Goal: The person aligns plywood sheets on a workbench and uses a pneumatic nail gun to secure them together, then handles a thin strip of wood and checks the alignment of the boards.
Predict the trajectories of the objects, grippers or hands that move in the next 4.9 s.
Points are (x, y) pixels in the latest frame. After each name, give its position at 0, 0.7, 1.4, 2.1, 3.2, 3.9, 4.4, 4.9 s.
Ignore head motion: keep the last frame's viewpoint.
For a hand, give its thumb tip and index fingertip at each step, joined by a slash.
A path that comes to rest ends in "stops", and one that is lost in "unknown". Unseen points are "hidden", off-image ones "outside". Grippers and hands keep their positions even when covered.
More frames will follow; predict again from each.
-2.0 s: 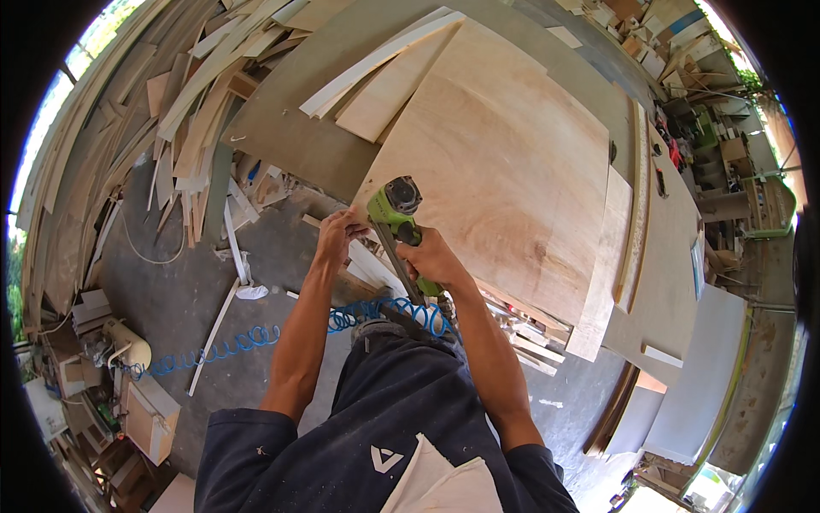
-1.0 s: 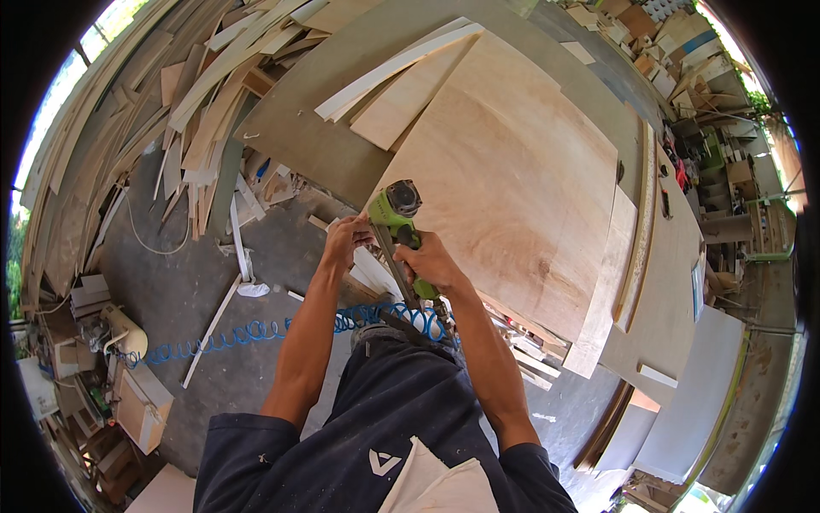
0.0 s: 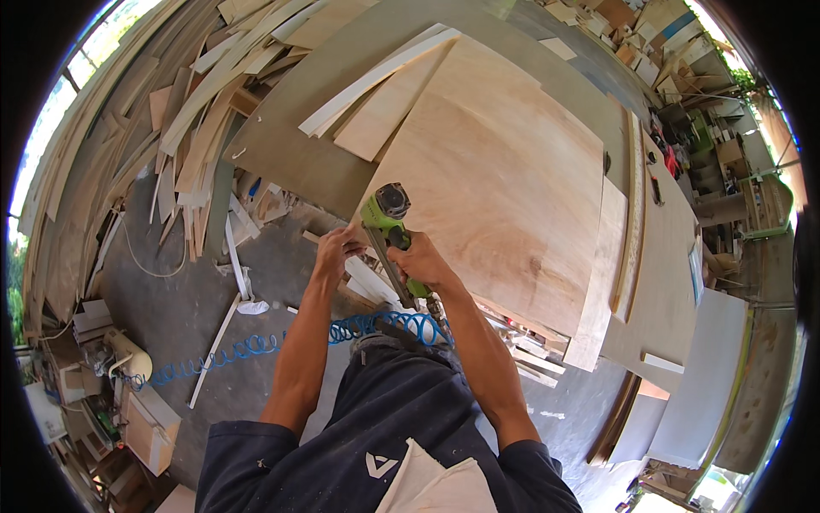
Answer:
green pneumatic nail gun: (393, 237) (479, 284) (436, 268) (450, 274) (457, 270) (501, 307) (486, 297) (489, 298)
left hand: (351, 224)/(358, 230) (394, 243)/(388, 241) (391, 240)/(391, 242) (394, 239)/(390, 237) (392, 240)/(389, 238) (441, 265)/(438, 264) stops
right hand: (389, 250)/(392, 254) (473, 301)/(469, 293) (434, 287)/(433, 283) (449, 295)/(448, 292) (456, 286)/(454, 285) (498, 325)/(496, 317) (486, 317)/(484, 314) (491, 318)/(488, 312)

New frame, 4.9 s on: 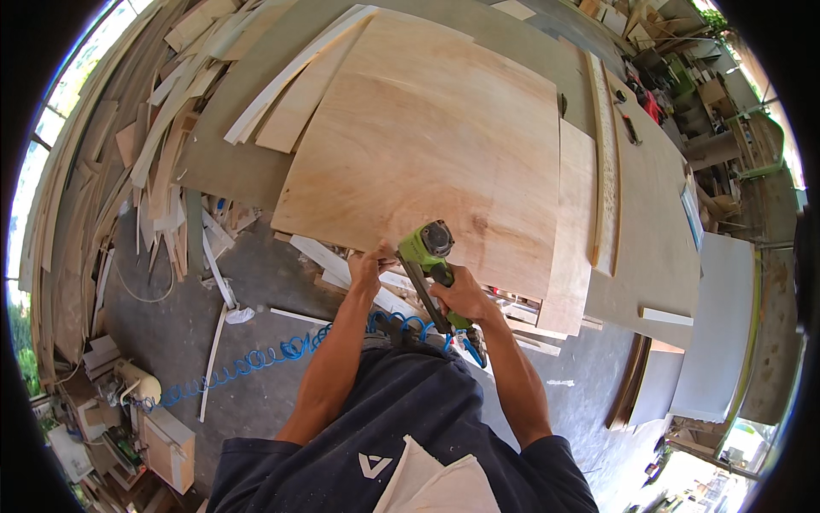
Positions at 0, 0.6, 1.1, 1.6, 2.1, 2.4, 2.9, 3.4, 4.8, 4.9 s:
green pneumatic nail gun: (429, 267) (435, 261) (431, 259) (442, 264) (490, 296) (493, 295) (488, 295) (485, 295) (489, 289) (489, 290)
large plywood panel: (428, 144) (428, 143) (428, 144) (431, 147) (435, 148) (442, 148) stops
left hand: (385, 244)/(383, 241) (385, 240)/(383, 241) (384, 242)/(384, 242) (383, 239)/(380, 239) (414, 254)/(416, 258) (437, 258)/(432, 259) stops
right hand: (433, 287)/(432, 282) (434, 281)/(435, 279) (433, 277)/(432, 275) (440, 285)/(441, 283) (485, 313)/(482, 310) (484, 313)/(484, 313) (478, 312)/(480, 319) (476, 312)/(476, 313) (482, 305)/(482, 308) (481, 305)/(482, 309)

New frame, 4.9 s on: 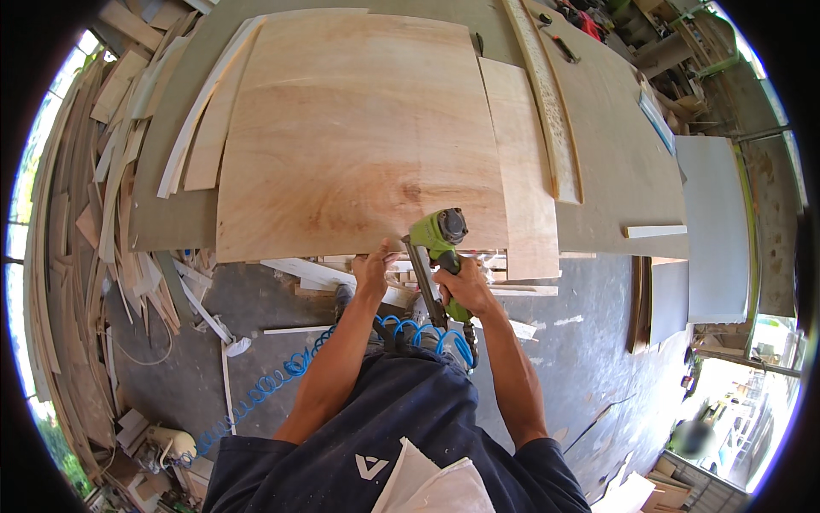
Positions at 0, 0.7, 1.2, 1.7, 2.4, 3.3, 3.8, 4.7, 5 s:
green pneumatic nail gun: (439, 255) (492, 268) (486, 269) (485, 268) (485, 260) (536, 253) (562, 246) (559, 230) (577, 236)
large plywood panel: (360, 128) (365, 129) (368, 130) (369, 128) (368, 128) (368, 130) (361, 124) (321, 135) (291, 148)
left hand: (385, 239)/(383, 240) (422, 243)/(421, 245) (429, 238)/(424, 240) (427, 238)/(422, 238) (429, 240)/(425, 239) (421, 238)/(420, 240) (376, 234)/(378, 238) (238, 243)/(233, 234) (96, 261)/(106, 232)
right hand: (435, 274)/(439, 277) (486, 280)/(485, 287) (480, 285)/(481, 288) (480, 285)/(480, 285) (480, 276)/(479, 277) (537, 252)/(533, 257) (579, 245)/(568, 243) (580, 246)/(566, 246) (569, 248)/(584, 244)

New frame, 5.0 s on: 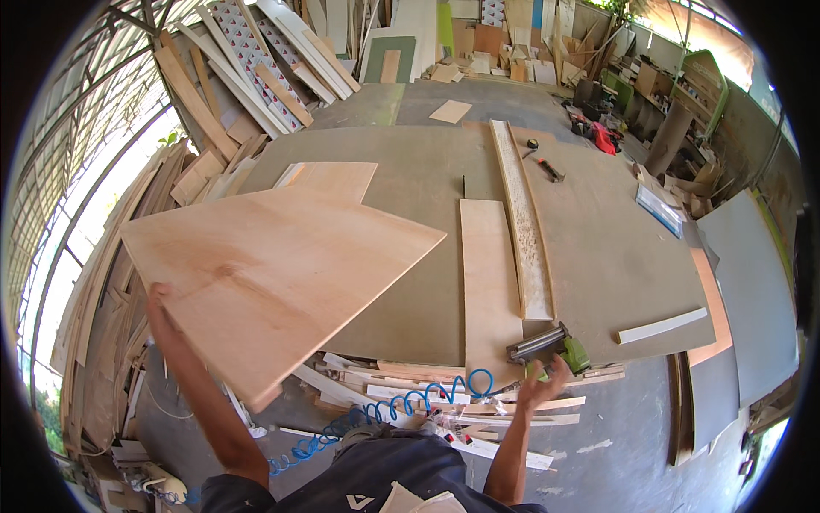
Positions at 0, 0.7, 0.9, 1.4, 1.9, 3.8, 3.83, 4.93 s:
large plywood panel: (275, 269) (180, 242) (189, 219) (202, 196) (277, 212) (344, 262) stops
long thin white wood strip: hidden hidden hidden hidden hidden (217, 230) (212, 236) (292, 360)
left hand: (163, 285)/(172, 277) (121, 274)/(110, 258) (211, 278)/(195, 264) (159, 281)/(149, 252) (168, 237)/(169, 216) (172, 275)/(173, 280) (167, 277)/(168, 282) (176, 349)/(187, 344)
right hand: (539, 364)/(555, 358) (365, 337)/(365, 313) (344, 347)/(347, 325) (335, 305)/(335, 315) (390, 314)/(381, 303) (287, 333)/(278, 344) (290, 335)/(281, 346) (416, 370)/(426, 365)

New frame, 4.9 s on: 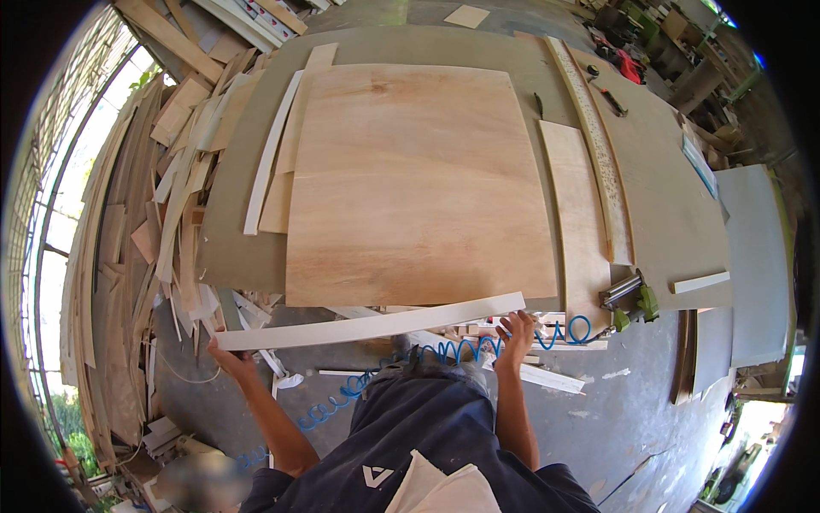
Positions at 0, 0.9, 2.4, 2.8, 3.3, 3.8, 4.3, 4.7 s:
large plywood panel: (414, 183) (417, 186) (395, 187) stops
long thin white wood strip: (374, 326) (432, 217) (390, 232) stops
reddish-brown sanding block: hidden hidden hidden hidden hidden (553, 298) (557, 293) (595, 334)
left hand: (206, 342)/(217, 329) (300, 298)/(307, 295) (421, 308)/(417, 306) (590, 321)/(586, 314) (575, 329)/(571, 329) (551, 302)/(553, 297) (555, 296)/(558, 290) (594, 326)/(595, 322)
right hand: (515, 316)/(516, 307) (519, 266)/(500, 265) (572, 454)/(567, 450) (621, 453)/(617, 449) (576, 456)/(571, 454) (526, 494)/(518, 492) (548, 482)/(541, 480) (542, 485)/(539, 482)

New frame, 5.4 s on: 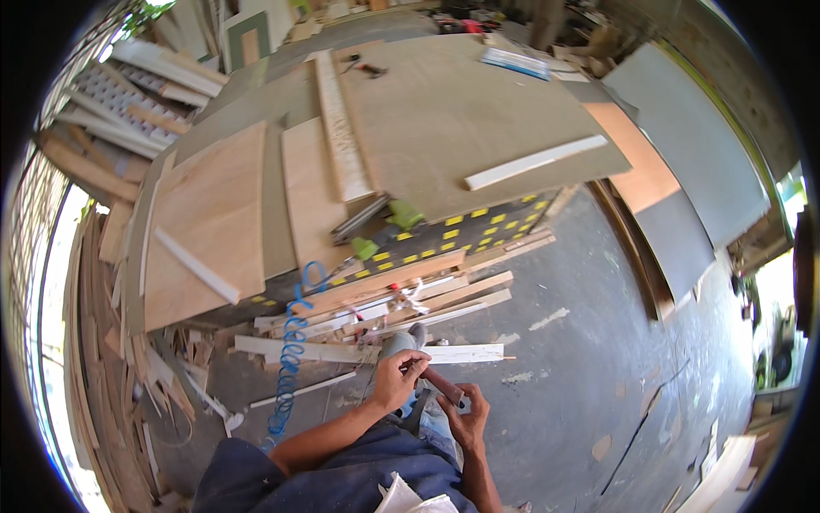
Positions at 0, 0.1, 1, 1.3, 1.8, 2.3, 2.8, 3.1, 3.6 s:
large plywood panel: (205, 228) (205, 228) (205, 228) (205, 228) (205, 228) (206, 239) (232, 233) (221, 237) (224, 238)
reddish-brown sanding block: (442, 383) (413, 389) (243, 334) (252, 276) (302, 309) (223, 326) (234, 345) (237, 329) (198, 351)
left hand: (426, 362)/(427, 361) (389, 374)/(390, 371) (209, 334)/(208, 329) (207, 344)/(210, 342) (158, 350)/(159, 350) (167, 325)/(164, 328) (191, 341)/(190, 341) (190, 342)/(189, 344) (192, 340)/(189, 333)
right hand: (444, 398)/(459, 389) (409, 398)/(420, 392) (241, 334)/(243, 328) (248, 275)/(252, 269) (298, 309)/(302, 306) (223, 328)/(229, 315) (233, 347)/(232, 346) (232, 331)/(234, 327) (199, 349)/(201, 342)

